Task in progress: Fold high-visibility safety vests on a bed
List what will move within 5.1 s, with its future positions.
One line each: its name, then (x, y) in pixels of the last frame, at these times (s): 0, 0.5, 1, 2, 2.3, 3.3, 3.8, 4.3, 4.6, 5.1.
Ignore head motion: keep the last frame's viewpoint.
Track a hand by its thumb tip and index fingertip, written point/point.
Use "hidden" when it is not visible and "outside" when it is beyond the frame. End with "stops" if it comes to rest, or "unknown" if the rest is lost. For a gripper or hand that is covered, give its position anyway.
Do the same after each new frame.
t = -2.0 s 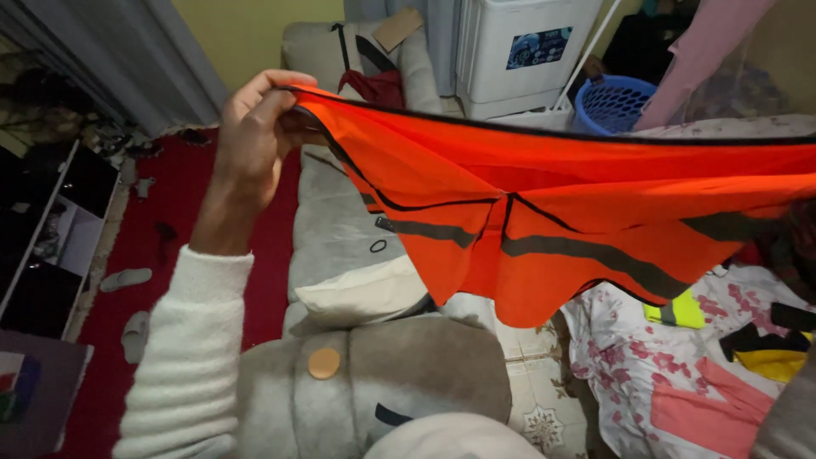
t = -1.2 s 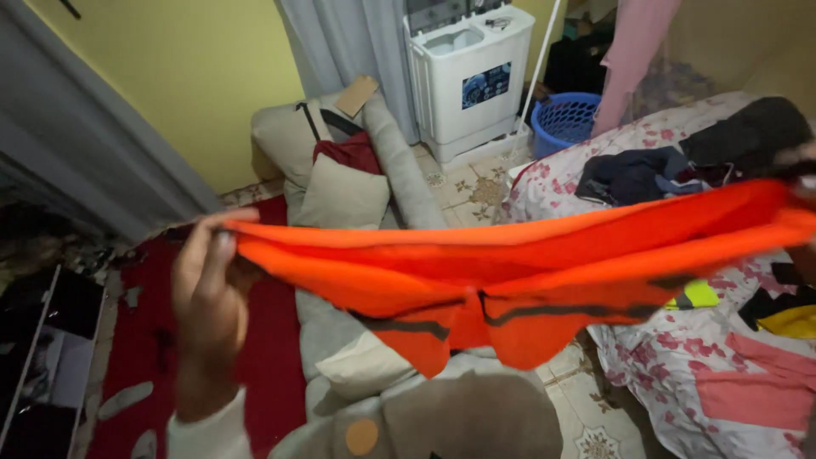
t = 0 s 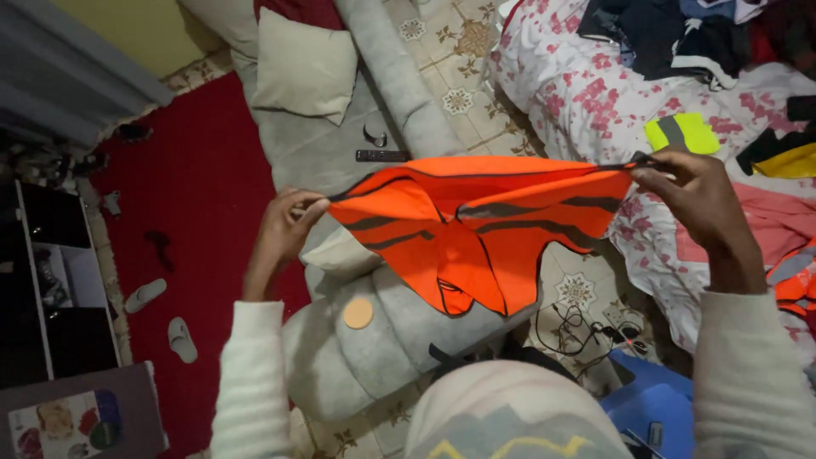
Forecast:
orange safety vest: (472, 223) (485, 242) (483, 261) (484, 237) (456, 233) (426, 218) (391, 239) (417, 250) (427, 241) (424, 266)
left hand: (326, 202)/(327, 203) (397, 179)/(390, 193) (474, 194)/(471, 190) (434, 175)/(443, 183) (411, 145)/(418, 152) (332, 126)/(346, 120) (290, 141)/(297, 132) (370, 193)/(372, 178) (410, 202)/(413, 185) (433, 220)/(443, 204)
right hand: (636, 174)/(637, 169) (583, 162)/(595, 164) (480, 195)/(490, 188) (528, 244)/(529, 192) (526, 236)/(538, 183) (510, 204)/(509, 168) (515, 277)/(517, 272) (475, 275)/(455, 279) (470, 225)/(456, 179) (453, 212)/(445, 193)

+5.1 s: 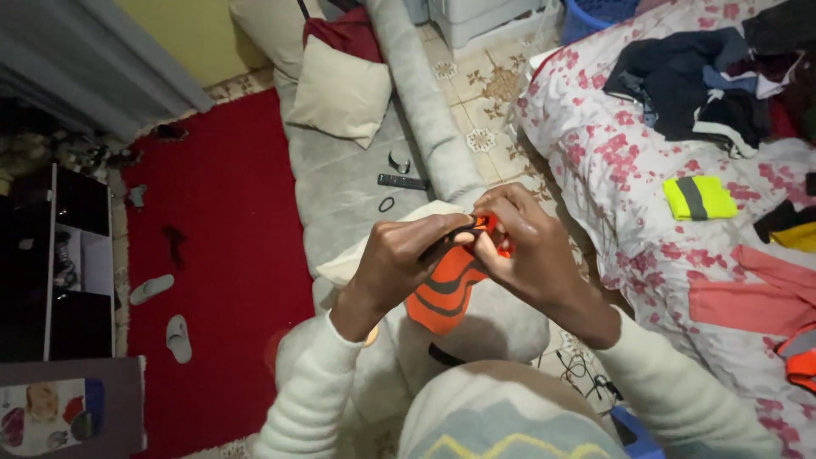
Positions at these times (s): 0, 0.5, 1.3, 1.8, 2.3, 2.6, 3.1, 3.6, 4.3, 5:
orange safety vest: (446, 280) (446, 263) (465, 266) (470, 249) (483, 228) (475, 244) (491, 272) (505, 355) (501, 354) (507, 349)
left hand: (462, 236)/(474, 223) (430, 234)/(439, 220) (466, 241)/(474, 229) (438, 214)/(445, 200) (423, 201)/(426, 187) (421, 201)/(425, 189) (421, 278)/(426, 270) (468, 401)/(477, 404) (474, 408)/(479, 410) (475, 414)/(483, 410)
right hand: (478, 233)/(473, 215) (518, 236)/(529, 241) (496, 255)/(497, 230) (552, 222)/(553, 217) (615, 193)/(611, 186) (607, 209)/(610, 210) (593, 282)/(572, 275) (606, 415)/(592, 404) (583, 424)/(567, 412) (600, 395)/(583, 388)

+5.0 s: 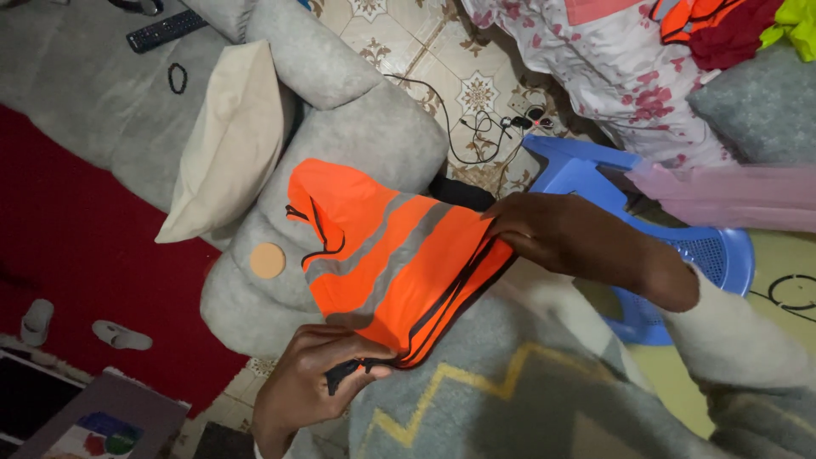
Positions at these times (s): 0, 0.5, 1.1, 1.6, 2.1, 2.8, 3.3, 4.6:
orange safety vest: (389, 259) (384, 267) (346, 257) (266, 3) outside (332, 159) (325, 185) (315, 212)
left hand: (387, 369)/(393, 354) (369, 388)/(384, 369) (263, 348)/(277, 333) outside outside (266, 250)/(263, 241) (268, 262)/(259, 257) (274, 308)/(293, 316)
right hand: (500, 243)/(482, 234) (533, 311)/(501, 295) (508, 203)/(497, 196) outside outside (368, 246)/(363, 243) (355, 285)/(349, 281) (382, 118)/(400, 93)

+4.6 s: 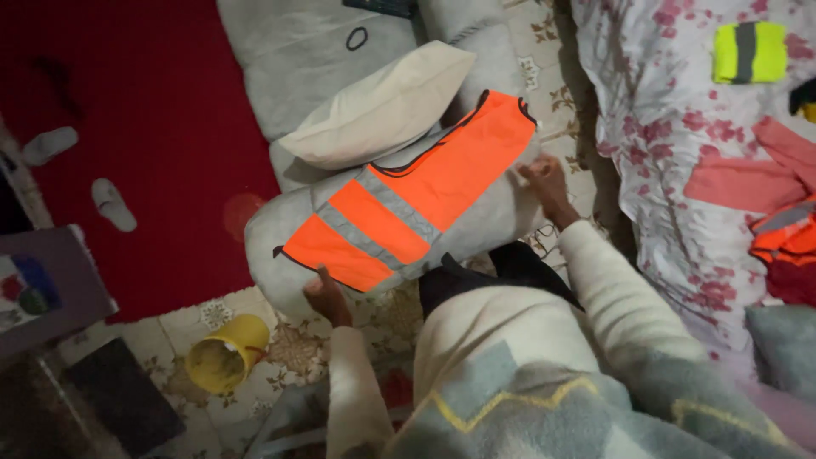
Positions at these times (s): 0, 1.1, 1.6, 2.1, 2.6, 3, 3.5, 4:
orange safety vest: (408, 201) (421, 189) (448, 189) (439, 199) (452, 196) (438, 205) (430, 207) (432, 195)
left hand: (316, 260)/(324, 279) (335, 245)/(329, 263) (342, 240)/(324, 256) (402, 204)/(375, 186) (441, 193)/(429, 171) (453, 180)/(441, 175) (455, 167)/(447, 154) (470, 184)/(445, 163)
right hand: (516, 162)/(536, 154) (518, 126)/(534, 132) (548, 151)/(559, 155) (541, 151)/(553, 134) (553, 138)/(551, 140) (544, 156)/(548, 147) (545, 148)/(554, 148) (549, 146)/(549, 141)

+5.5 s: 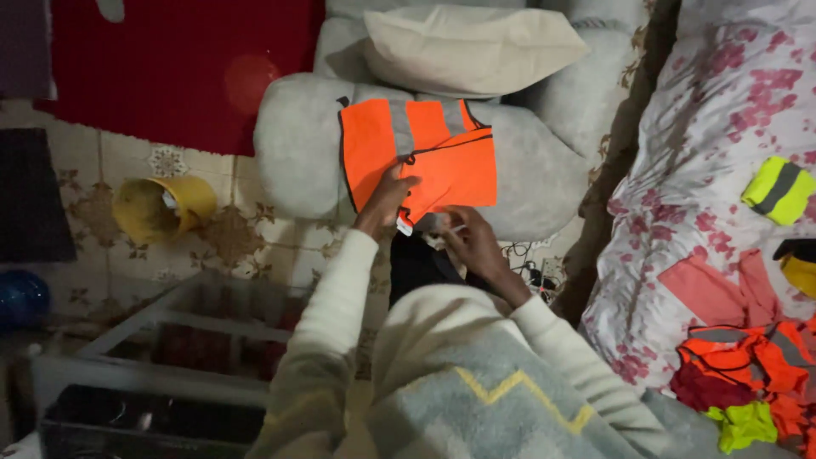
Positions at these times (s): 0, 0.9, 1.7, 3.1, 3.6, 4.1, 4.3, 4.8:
orange safety vest: (421, 156) (414, 159) (426, 158) (416, 154) (422, 159) (427, 160) (440, 162) (477, 176)
left hand: (423, 175)/(414, 155) (361, 165)/(362, 166) (429, 145)/(427, 138) (424, 191)/(430, 159) (367, 176)/(337, 165) (464, 216)/(460, 171) (462, 222)/(459, 176) (435, 183)/(429, 162)
right hand: (442, 230)/(447, 204) (457, 230)/(462, 205) (460, 212)/(462, 203) (462, 185)/(459, 190) (468, 174)/(488, 169) (479, 169)/(486, 176) (495, 174)/(499, 178) (532, 198)/(534, 202)

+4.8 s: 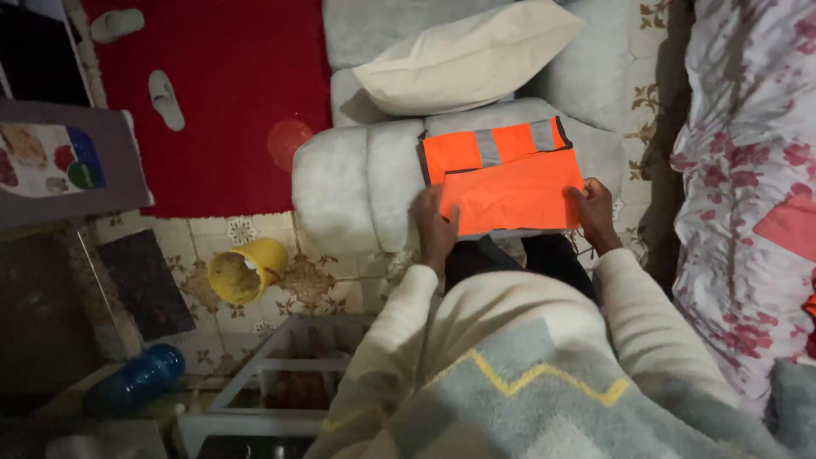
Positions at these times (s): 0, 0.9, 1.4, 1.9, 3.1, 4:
orange safety vest: (501, 179) (537, 188) (524, 185) (523, 181) (507, 189) (512, 184)
round tan disc: hidden (479, 163) (405, 175) stops
left hand: (457, 198)/(445, 179) (471, 183)/(485, 144) (394, 189)/(399, 154) (460, 207)/(440, 191) (459, 218)/(442, 229) (443, 202)/(433, 196)
right hand: (569, 184)/(573, 188) (595, 195)/(598, 199) (597, 193)/(599, 198) (592, 190)/(595, 194) (565, 221)/(569, 218) (599, 200)/(583, 190)

